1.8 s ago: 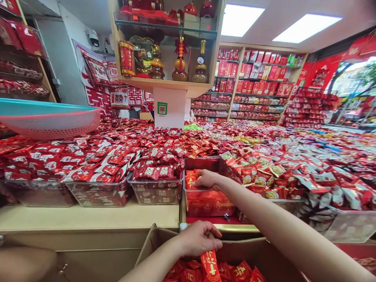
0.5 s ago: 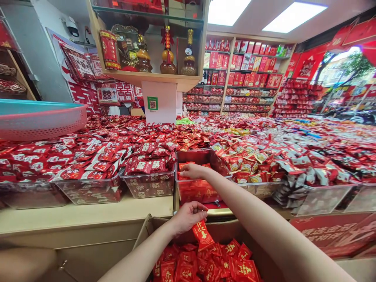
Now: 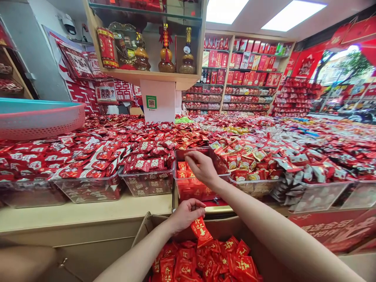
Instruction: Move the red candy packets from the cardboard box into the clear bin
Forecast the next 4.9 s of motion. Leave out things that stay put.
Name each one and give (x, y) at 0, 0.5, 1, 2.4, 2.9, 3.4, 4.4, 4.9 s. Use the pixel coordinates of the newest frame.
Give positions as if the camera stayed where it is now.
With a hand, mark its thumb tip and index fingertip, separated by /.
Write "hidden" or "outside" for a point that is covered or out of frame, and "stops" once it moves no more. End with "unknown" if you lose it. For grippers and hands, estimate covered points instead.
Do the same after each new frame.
red candy packet: (201, 231) (207, 222) (208, 215) (205, 203) (200, 156) hidden hidden hidden
left hand: (207, 209)/(206, 207) (209, 209)/(208, 207) (209, 209)/(206, 206) (211, 214)/(201, 190) (206, 215)/(203, 193) (206, 219)/(206, 197) (207, 219)/(210, 206) (208, 220)/(211, 211)
right hand: (189, 161)/(186, 161) (207, 222)/(210, 228) (209, 218)/(209, 216) (211, 211)/(214, 209) (208, 160)/(206, 157) (204, 169)/(206, 169) (199, 171)/(201, 171) (209, 174)/(206, 174)

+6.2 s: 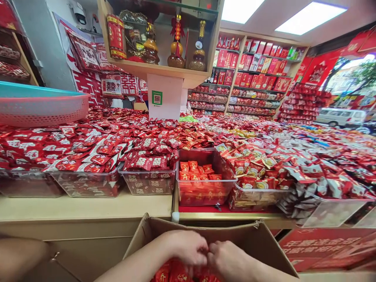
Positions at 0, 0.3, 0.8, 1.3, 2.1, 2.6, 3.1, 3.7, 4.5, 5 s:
red candy packet: hidden hidden hidden (210, 215) (204, 211) (204, 207) (203, 214) (198, 160) hidden hidden
left hand: (206, 269)/(207, 271) outside/(197, 277) (195, 272)/(194, 259) (210, 218)/(209, 217) (210, 213)/(204, 201) (210, 215)/(203, 199) (207, 213)/(203, 203) (200, 200)/(203, 213) (207, 216)/(206, 217) unknown
right hand: (214, 267)/(212, 265) (212, 276)/(199, 254) (208, 263)/(199, 255) (213, 228)/(212, 214) (213, 222)/(209, 217) (213, 212)/(216, 212) (212, 228)/(205, 221) (205, 164)/(202, 165) (205, 171)/(204, 171) (181, 262)/(193, 259)

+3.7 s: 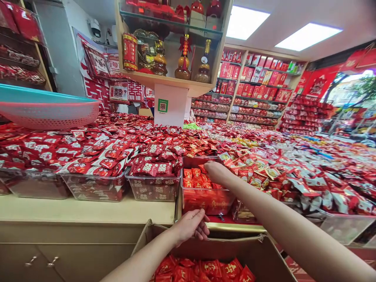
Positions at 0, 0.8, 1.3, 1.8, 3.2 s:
left hand: (205, 209)/(208, 222) (213, 226)/(211, 226) unknown
right hand: (210, 172)/(207, 173) (210, 179)/(208, 179) (186, 272)/(198, 270) (217, 280)/(212, 276) (224, 211)/(219, 216)

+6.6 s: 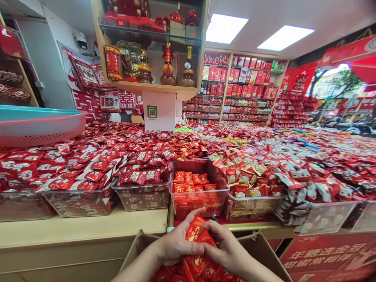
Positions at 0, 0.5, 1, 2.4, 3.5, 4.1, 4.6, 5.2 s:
red candy packet: (206, 241) (213, 233) (209, 230) (212, 222) (208, 228) (213, 194) hidden hidden
red candy packet: (194, 230) (194, 225) (189, 222) (197, 237) (194, 236) (198, 234) stops
red candy packet: (194, 265) (198, 250) (194, 246) (190, 265) (189, 264) (191, 262) stops
left hand: (203, 249)/(203, 211) (206, 230)/(201, 215) (203, 225)/(197, 214) (205, 253)/(206, 225) (207, 249)/(210, 235) (206, 249)/(205, 232) (206, 246)/(204, 231) (207, 244)/(205, 230)
right hand: (201, 244)/(199, 239) (211, 214)/(212, 221) (206, 224)/(209, 228) (212, 215)/(214, 214) (209, 219)/(207, 221) (214, 192)/(212, 188) (197, 180)/(196, 181) (201, 180)/(199, 179)

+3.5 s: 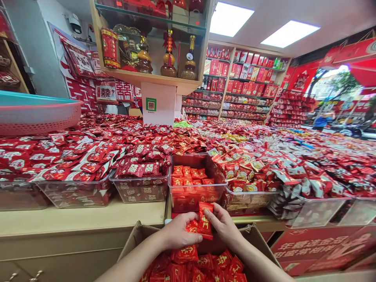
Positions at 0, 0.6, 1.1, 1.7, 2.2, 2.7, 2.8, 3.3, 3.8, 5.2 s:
red candy packet: (205, 220) (211, 187) hidden hidden hidden hidden hidden hidden hidden hidden
red candy packet: (192, 227) (195, 226) (195, 226) (196, 224) (194, 219) (200, 219) (202, 216) (210, 213) (206, 222) (191, 209)
red candy packet: (186, 253) (188, 251) (189, 251) (190, 249) (183, 256) (187, 263) (183, 262) (184, 262) (183, 265) (184, 244)
left hand: (204, 240)/(206, 227) (203, 239)/(202, 224) (202, 237)/(201, 223) (204, 234)/(202, 222) (200, 226)/(198, 211) (207, 229)/(203, 212) (206, 224)/(205, 219) (204, 220)/(204, 225) (210, 232)/(210, 235) (197, 207)/(195, 214)
right hand: (206, 211)/(205, 213) (213, 185)/(211, 182) (196, 174)/(194, 175) (199, 174)/(197, 174) (194, 163)/(193, 162) (205, 219)/(208, 223) (208, 213)/(210, 219) (215, 207)/(214, 209) (208, 212)/(209, 211) (201, 231)/(194, 223)

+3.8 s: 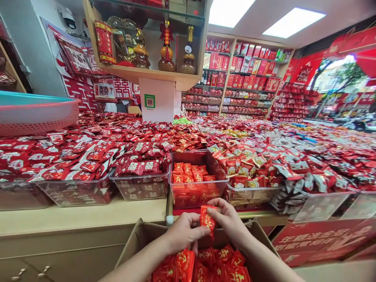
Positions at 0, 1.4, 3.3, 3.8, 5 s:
red candy packet: (207, 219) (191, 207) hidden hidden hidden
red candy packet: (184, 263) (185, 242) (186, 253) (191, 240) (196, 207)
left hand: (211, 230)/(212, 232) (198, 205)/(196, 212) (197, 209)/(197, 219) (189, 201)/(193, 209) (197, 208)/(193, 199)
right hand: (209, 210)/(210, 208) (203, 229)/(195, 221) (197, 163)/(199, 163) (189, 241)/(190, 231) (209, 209)/(208, 202)

